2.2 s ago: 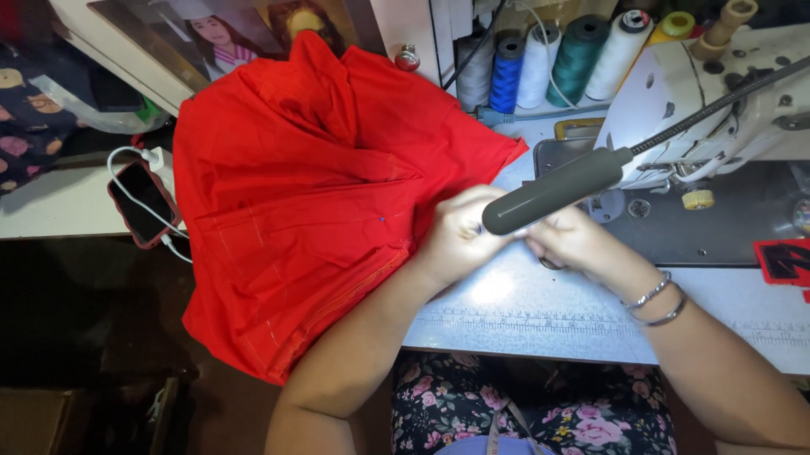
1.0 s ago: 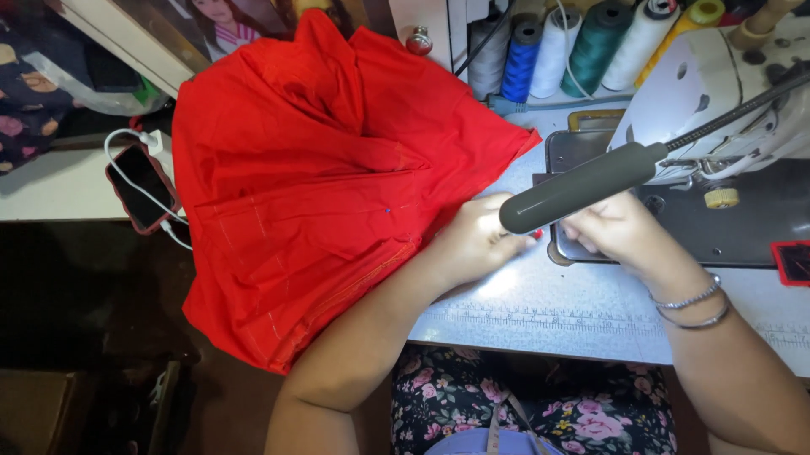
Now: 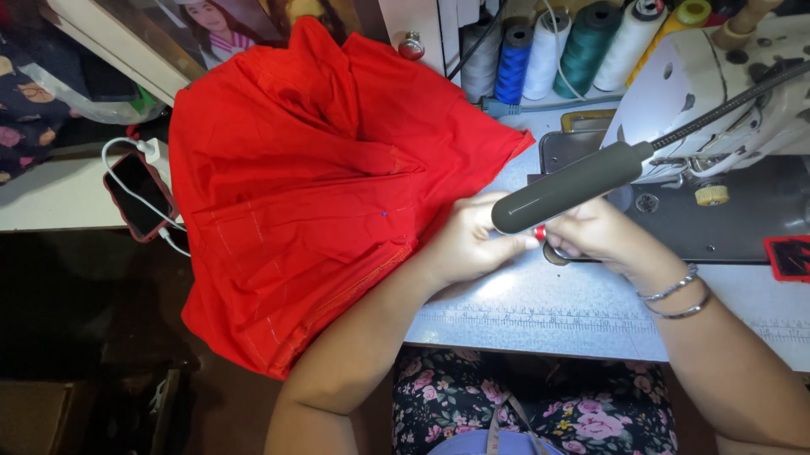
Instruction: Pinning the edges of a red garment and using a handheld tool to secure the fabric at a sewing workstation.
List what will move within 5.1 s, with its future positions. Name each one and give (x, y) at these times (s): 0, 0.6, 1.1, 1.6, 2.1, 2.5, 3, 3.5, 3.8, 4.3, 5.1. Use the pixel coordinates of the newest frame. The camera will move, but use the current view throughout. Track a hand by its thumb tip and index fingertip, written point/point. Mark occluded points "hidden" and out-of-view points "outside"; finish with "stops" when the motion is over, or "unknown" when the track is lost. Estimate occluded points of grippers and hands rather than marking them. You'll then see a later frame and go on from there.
small metal bobbin with red thread: (539, 233) hidden hidden hidden hidden (506, 191) hidden hidden hidden hidden hidden
left hand: (540, 234)/(538, 228) (512, 205)/(519, 206) (508, 202)/(519, 204) (502, 201)/(512, 200) (502, 208)/(512, 208) (498, 198)/(506, 197) (510, 203)/(520, 200) (512, 217)/(524, 216) (506, 197)/(516, 196) (502, 206)/(515, 207) (512, 205)/(521, 208)
right hand: (539, 214)/(544, 235) (516, 249)/(518, 265) (519, 246)/(533, 271) (528, 245)/(527, 260) (529, 234)/(533, 257) (517, 255)/(524, 272) (532, 232)/(532, 250) (543, 213)/(545, 234) (524, 251)/(522, 265) (532, 227)/(535, 252) (520, 244)/(522, 264)

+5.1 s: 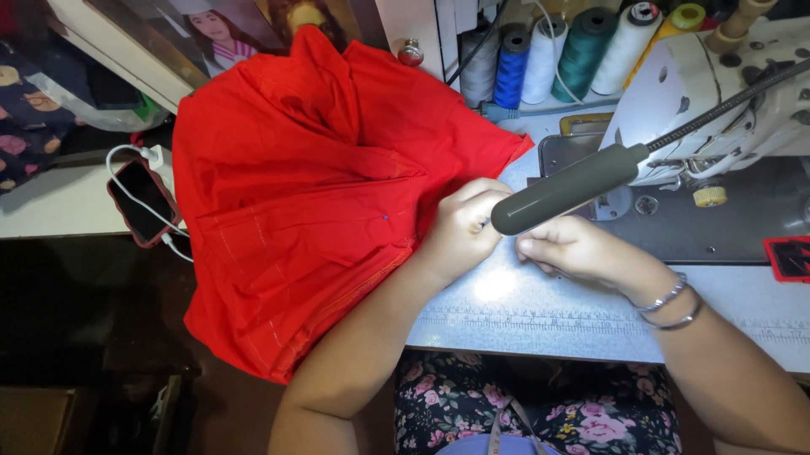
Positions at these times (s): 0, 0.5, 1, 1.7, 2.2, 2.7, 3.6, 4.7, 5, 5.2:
small metal bobbin with red thread: hidden (496, 179) (516, 201) (547, 234) (542, 228) (542, 228) (541, 227) (538, 223) (537, 222) hidden
left hand: (510, 208)/(519, 211) (494, 183)/(495, 177) (516, 206)/(516, 198) (542, 233)/(544, 232) (540, 230)/(540, 225) (534, 222)/(533, 222) (537, 230)/(537, 222) (530, 224)/(534, 215) (536, 223)/(536, 216) (508, 192)/(520, 197)
right hand: (519, 246)/(522, 266) (520, 243)/(512, 263) (518, 233)/(505, 233) (555, 202)/(564, 236) (548, 198)/(557, 229) (531, 221)/(542, 245) (538, 201)/(550, 232) (554, 202)/(558, 240) (534, 214)/(543, 240) (532, 230)/(525, 240)

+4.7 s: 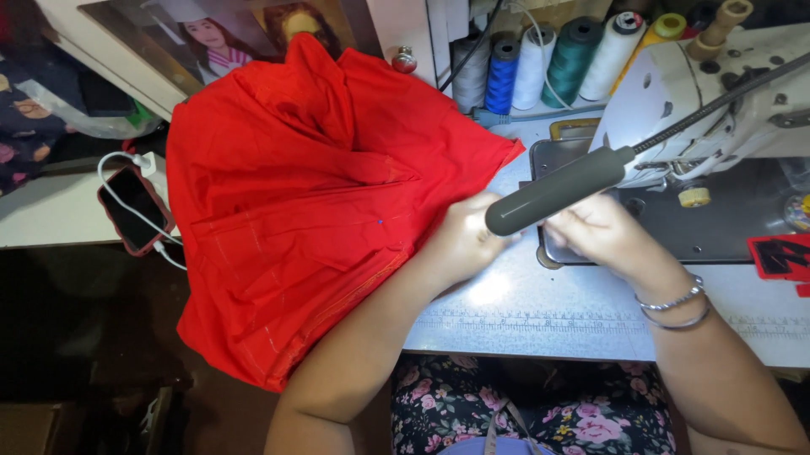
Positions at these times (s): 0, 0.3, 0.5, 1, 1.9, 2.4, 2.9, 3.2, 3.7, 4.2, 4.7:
small metal bobbin with red thread: (526, 227) (526, 226) hidden hidden hidden (579, 230) (667, 309) (637, 311) (574, 289) (534, 226) hidden
left hand: (519, 228)/(522, 219) (524, 226)/(524, 219) (497, 197)/(509, 202) (496, 203)/(508, 205) (494, 204)/(507, 203) (577, 239)/(576, 226) (664, 320)/(671, 312) (633, 326)/(638, 312) (575, 296)/(577, 287) (533, 232)/(531, 220) (499, 200)/(500, 192)
right hand: (541, 206)/(547, 243) (523, 219)/(532, 244) (521, 234)/(515, 244) (517, 242)/(529, 267) (516, 251)/(514, 265) (588, 295)/(567, 289) (686, 354)/(645, 348) (605, 377)/(581, 363) (585, 320)/(565, 311) (526, 209)/(532, 217) (504, 217)/(505, 223)

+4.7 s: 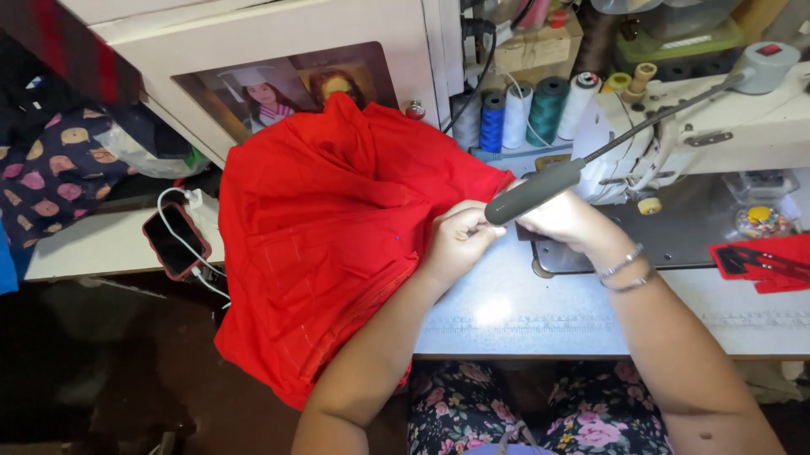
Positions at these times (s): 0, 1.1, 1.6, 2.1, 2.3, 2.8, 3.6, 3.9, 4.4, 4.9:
left hand: (498, 226)/(499, 219) (511, 245)/(504, 229) (508, 239)/(504, 227) (510, 243)/(511, 238) (480, 219)/(478, 209) (484, 223)/(483, 214) (479, 218)/(479, 209) (501, 229)/(502, 222) (483, 219)/(483, 211) (495, 237)/(500, 232)
right hand: (504, 242)/(504, 247) (497, 232)/(497, 243) (505, 227)/(504, 234) (500, 244)/(511, 265) (492, 243)/(499, 262) (495, 250)/(498, 262) (494, 255)/(495, 271) (499, 252)/(501, 265) (504, 256)/(510, 274) (515, 230)/(513, 238)

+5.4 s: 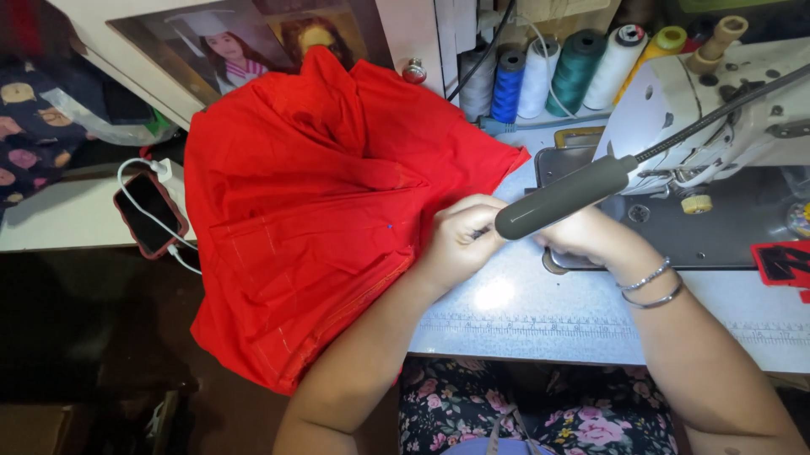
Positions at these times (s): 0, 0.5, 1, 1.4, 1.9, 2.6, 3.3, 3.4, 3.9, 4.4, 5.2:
small metal bobbin with red thread: hidden hidden (499, 207) (504, 207) (510, 207) (513, 210) (516, 215) (509, 212) hidden hidden hidden
left hand: (513, 223)/(516, 224) (507, 219)/(507, 205) (500, 214)/(495, 203) (515, 222)/(514, 210) (507, 215)/(506, 202) (509, 215)/(508, 204) (507, 220)/(517, 217) (501, 216)/(504, 211) (511, 219)/(519, 224) stops
right hand: (509, 245)/(518, 265) (502, 235)/(517, 255) (500, 242)/(507, 253) (512, 236)/(520, 252) (524, 229)/(523, 238) (505, 257)/(510, 270) (518, 239)/(519, 254) (527, 255)/(533, 281) (538, 238)/(536, 249) (522, 238)/(518, 247) (511, 248)/(512, 261)

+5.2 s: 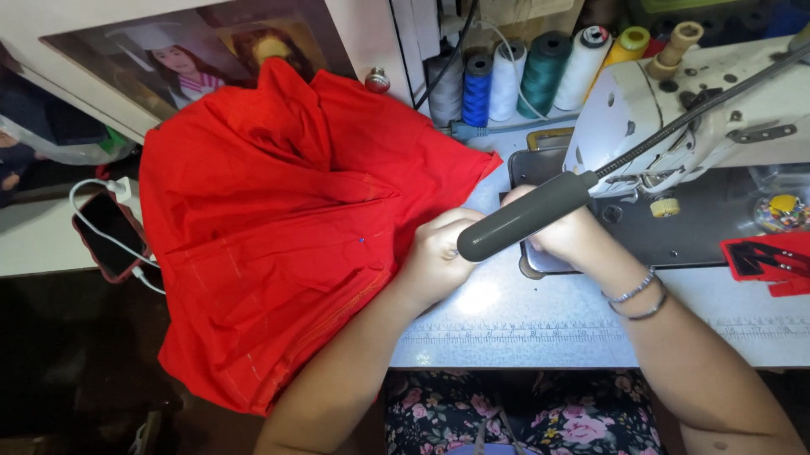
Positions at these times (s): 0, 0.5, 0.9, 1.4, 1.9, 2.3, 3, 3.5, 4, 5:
left hand: (489, 235)/(496, 238) (491, 235)/(498, 239) (474, 235)/(481, 227) (471, 209)/(460, 170) (449, 182)/(443, 140) (446, 177)/(438, 135) (481, 181)/(458, 134) (532, 247)/(524, 168) (525, 229)/(522, 179) (512, 212)/(531, 206)
right hand: (488, 259)/(491, 271) (500, 256)/(502, 269) (515, 242)/(512, 249) (503, 212)/(491, 177) (494, 211)/(493, 177) (491, 206)/(493, 177) (497, 215)/(493, 167) (477, 265)/(477, 200) (472, 257)/(464, 203) (455, 265)/(455, 230)

